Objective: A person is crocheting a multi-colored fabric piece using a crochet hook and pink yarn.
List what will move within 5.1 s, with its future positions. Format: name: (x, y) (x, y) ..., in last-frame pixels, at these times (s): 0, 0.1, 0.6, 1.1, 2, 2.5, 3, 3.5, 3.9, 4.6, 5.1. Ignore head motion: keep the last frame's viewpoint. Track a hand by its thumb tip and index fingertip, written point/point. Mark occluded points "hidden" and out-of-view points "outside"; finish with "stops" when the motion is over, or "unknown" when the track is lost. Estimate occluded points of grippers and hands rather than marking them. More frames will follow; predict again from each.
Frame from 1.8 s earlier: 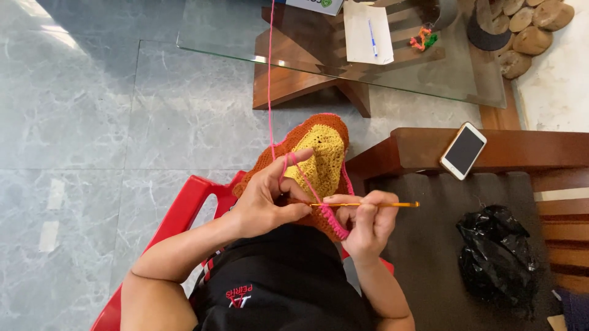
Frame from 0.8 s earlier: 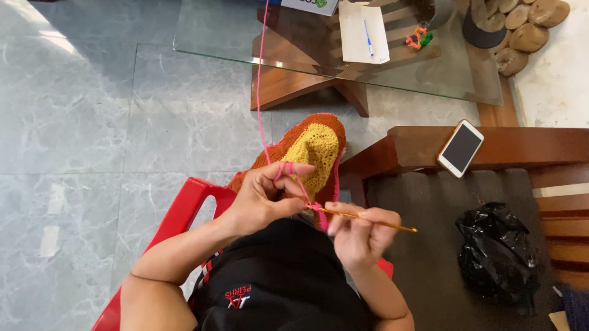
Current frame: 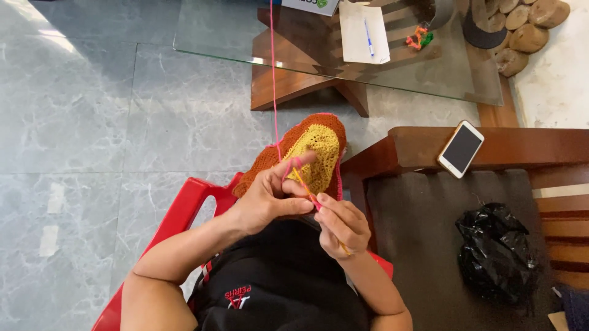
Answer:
golden crochet hook: (316, 201) (313, 204) (347, 209) (366, 262) (357, 206) (320, 212) (362, 225) (319, 206) (357, 230) (365, 208) (359, 205)
brown and yellow crocheted hat with pink edge: (308, 156) (308, 156) (306, 159) (318, 194) (320, 203) (314, 190) (313, 196) (312, 189) (311, 197) stops
pink yarn strand: (274, 92) (274, 92) (270, 92) (256, 103) (285, 81) (278, 91) (276, 89) (279, 93) (276, 95) (276, 101) (279, 91)
left hand: (313, 213)/(313, 154) (308, 214)/(317, 169) (309, 212)/(311, 184) (295, 222)/(300, 211) (289, 231)/(306, 131) (314, 214)/(283, 139) (309, 214)/(305, 138) (320, 218)/(305, 150) (302, 211)/(314, 160) (306, 211)/(315, 162) (308, 210)/(315, 171)
right hand: (317, 211)/(318, 214) (318, 215)/(319, 218) (348, 205)/(346, 209) (372, 261)/(370, 258) (363, 208)/(358, 207) (323, 220)/(325, 221) (365, 231)/(365, 226) (322, 222)/(320, 222) (366, 236)/(357, 230) (364, 205)/(364, 210) (363, 204)/(358, 203)

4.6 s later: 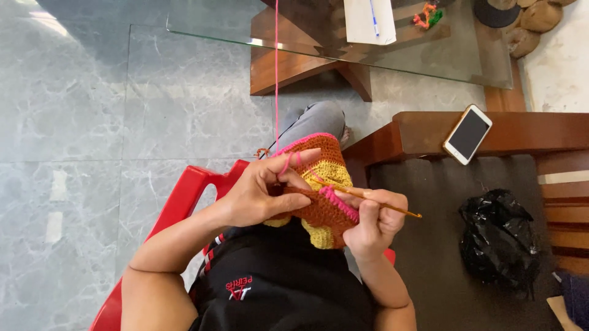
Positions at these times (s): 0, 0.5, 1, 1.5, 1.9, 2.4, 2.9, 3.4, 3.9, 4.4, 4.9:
golden crochet hook: (370, 199) (363, 196) (363, 219) (315, 194) (368, 219) (318, 189) (372, 223) (315, 189) (371, 214) (336, 211) (359, 200)
pink yarn strand: (277, 87) (279, 77) (274, 80) (275, 79) (270, 72) (275, 77) (270, 79) (280, 85) (273, 87) (279, 88) (265, 82)
left hand: (309, 202)/(318, 152) (311, 201)/(318, 161) (310, 203)/(314, 167) (308, 194)/(313, 152) (309, 196)/(309, 180) (322, 208)/(305, 135) (308, 202)/(319, 156) (316, 216)/(312, 146) (298, 210)/(323, 177) (319, 221)/(321, 157) (273, 180)/(299, 180)
right hand: (369, 196)/(368, 201) (368, 195)/(362, 194) (356, 202)/(337, 212) (329, 221)/(322, 209) (370, 214)/(375, 216) (327, 208)/(323, 213) (375, 226)/(376, 226) (325, 212)/(322, 213) (381, 220)/(377, 216) (336, 211)/(339, 212) (370, 200)/(369, 200)

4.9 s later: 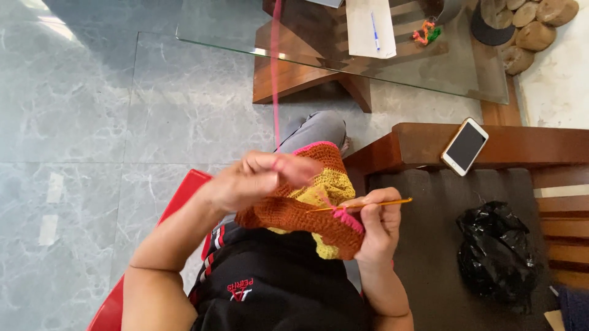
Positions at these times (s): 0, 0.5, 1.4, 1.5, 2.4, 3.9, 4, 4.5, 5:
golden crochet hook: (361, 205) (320, 207) (378, 216) (378, 216) (378, 217) (371, 219) (371, 220) (370, 221) (366, 225)
brown and yellow crocheted hat with pink edge: (311, 200) (317, 187) (318, 202) (317, 204) (317, 205) (313, 206) stops
pink yarn strand: (275, 87) (291, 92) (286, 71) (291, 68) (288, 70) (287, 72) (288, 74) (287, 80) (287, 80)
left hand: (280, 181)/(305, 182) (317, 222)/(309, 143) (310, 201)/(323, 178) (310, 202)/(323, 182) (311, 200)/(319, 186) (310, 193)/(315, 179) (311, 194)/(315, 181) (309, 198)/(313, 188) (311, 200)/(315, 188)
right hand: (371, 204)/(370, 205) (328, 224)/(329, 226) (381, 215)/(385, 218) (380, 217)/(382, 217) (378, 220)/(381, 218) (363, 216)/(360, 212) (361, 216)/(358, 212) (356, 215)/(352, 210) (352, 218)/(353, 215)

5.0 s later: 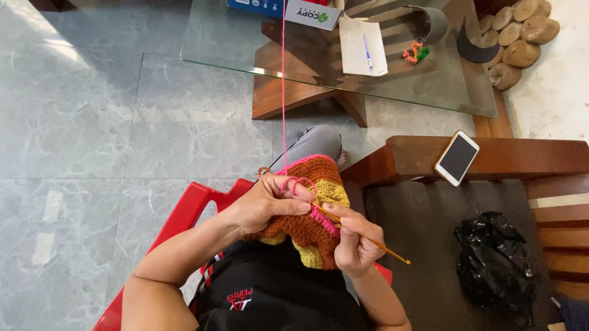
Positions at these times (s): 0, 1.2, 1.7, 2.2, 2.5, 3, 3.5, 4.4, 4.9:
golden crochet hook: (361, 233) (340, 219) (318, 208) (363, 232) (364, 221) (346, 192) (319, 59) (347, 178) (346, 203)
brown and yellow crocheted hat with pink edge: (307, 215) (312, 205) (312, 197) (310, 206) (310, 206) (308, 206) (323, 120) (283, 168) (285, 169)
pink yarn strand: (283, 97) (277, 90) (283, 99) (278, 99) (277, 100) (278, 99) (240, 37) (264, 91) (270, 93)
left hand: (307, 210)/(311, 198) (314, 210)/(287, 136) (314, 226)/(303, 154) (304, 217)/(317, 161) (307, 219)/(322, 175) (312, 190)/(318, 187) (258, 82)/(261, 81) (316, 196)/(310, 133) (314, 192)/(305, 133)
right hand: (347, 226)/(347, 223) (332, 222)/(326, 210) (327, 221)/(320, 221) (362, 233)/(359, 227) (367, 222)/(359, 222) (335, 188)/(329, 184) (413, 76)/(402, 68) (328, 178)/(330, 172) (332, 192)/(333, 189)

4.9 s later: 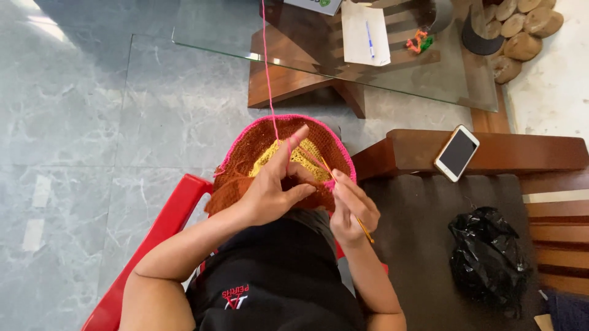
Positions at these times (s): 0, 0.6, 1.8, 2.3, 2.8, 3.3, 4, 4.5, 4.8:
golden crochet hook: (346, 200) (363, 184) (380, 236) (342, 217) (338, 219) (346, 213) (352, 206) (324, 211) (366, 228)
brown and yellow crocheted hat with pink edge: (283, 164) (282, 169) (285, 174) (274, 181) stops
pink yarn strand: (269, 83) (268, 85) (275, 93) (269, 88) (274, 94) (275, 95) (280, 90) (277, 90) (274, 90)
left hand: (314, 189)/(305, 126) (311, 204)/(315, 151) (318, 221)/(327, 169) (319, 208)/(316, 152) (317, 217)/(324, 169) (319, 214)/(324, 172) (298, 229)/(313, 142) (323, 220)/(302, 142) (307, 213)/(313, 150)
right hand: (332, 188)/(333, 185) (360, 182)/(354, 183) (364, 232)/(360, 228) (336, 222)/(328, 204) (342, 219)/(336, 221) (347, 209)/(337, 211) (359, 204)/(351, 205) (322, 216)/(320, 217) (368, 230)/(358, 224)

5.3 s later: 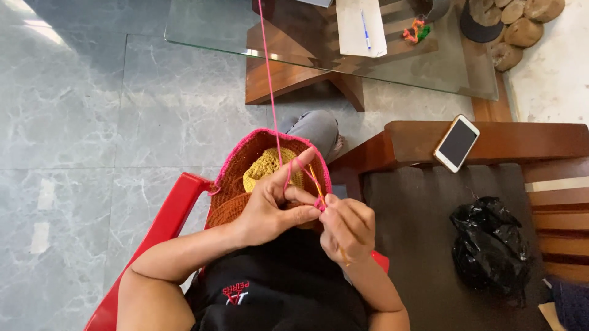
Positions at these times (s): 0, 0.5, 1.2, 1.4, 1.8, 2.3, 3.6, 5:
golden crochet hook: (326, 207) (370, 213) (334, 196) (354, 198) (362, 204) (322, 222) (363, 207) (367, 209)
brown and yellow crocheted hat with pink edge: (271, 175) (272, 175) (273, 176) (276, 176) (275, 177) (276, 175) (278, 176) (284, 177)
left hand: (319, 217)/(312, 153) (302, 206)/(318, 170) (313, 206)/(314, 152) (312, 204)/(322, 164) (309, 204)/(317, 170) (315, 203)/(317, 162) (304, 236)/(316, 144) (303, 192)/(309, 190)
right hand: (322, 211)/(322, 215) (375, 214)/(370, 213) (333, 203)/(337, 206) (356, 201)/(357, 199) (363, 194)/(361, 209) (317, 219)/(319, 223) (365, 204)/(372, 207) (367, 207)/(367, 209)

